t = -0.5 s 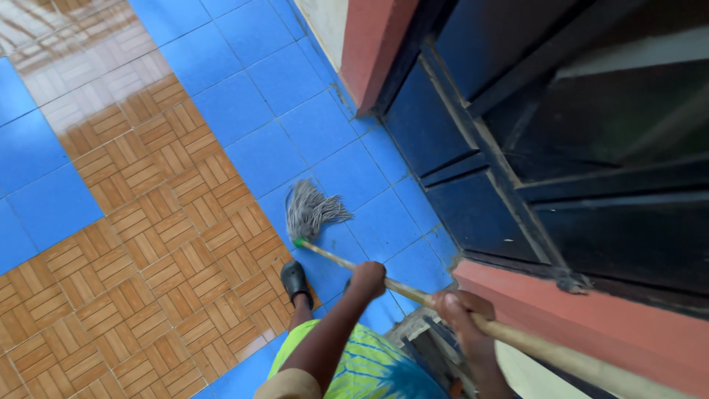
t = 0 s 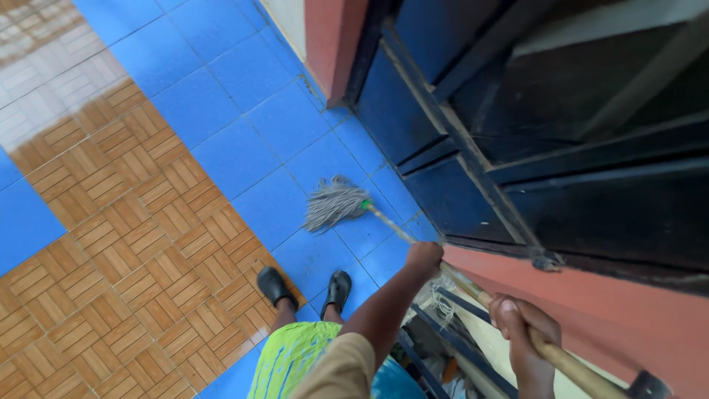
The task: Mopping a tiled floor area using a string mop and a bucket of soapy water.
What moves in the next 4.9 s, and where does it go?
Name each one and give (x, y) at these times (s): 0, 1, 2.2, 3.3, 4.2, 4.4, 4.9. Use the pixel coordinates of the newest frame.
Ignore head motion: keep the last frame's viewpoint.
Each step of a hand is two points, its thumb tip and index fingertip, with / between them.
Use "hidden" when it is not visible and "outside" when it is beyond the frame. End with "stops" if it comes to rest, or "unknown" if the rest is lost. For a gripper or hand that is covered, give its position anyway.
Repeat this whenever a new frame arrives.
grey string mop with wooden handle: (427, 255) (377, 297) (417, 370) (317, 292) outside outside (277, 391)
left hand: (435, 263)/(435, 262) (385, 308)/(386, 304) (432, 387)/(429, 379) (322, 286)/(321, 285) outside outside (289, 381)/(286, 378)
right hand: (504, 302)/(502, 318) (445, 356)/(439, 368) outside (339, 369)/(340, 381) outside outside outside

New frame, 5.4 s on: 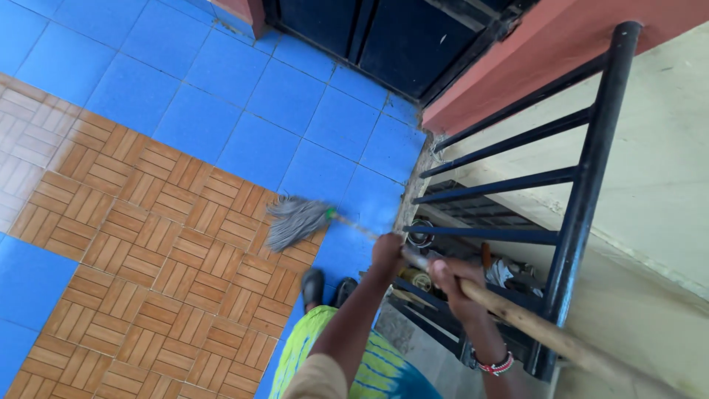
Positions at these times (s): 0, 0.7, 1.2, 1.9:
grey string mop with wooden handle: (390, 246) (406, 305) (300, 303) (295, 326)
left hand: (403, 251)/(401, 248) (420, 311)/(416, 307) (328, 305)/(325, 303) (334, 323)/(327, 316)
right hand: (439, 264)/(438, 280) (470, 325)/(462, 348) (348, 325)/(347, 343) (313, 358)/(313, 362)

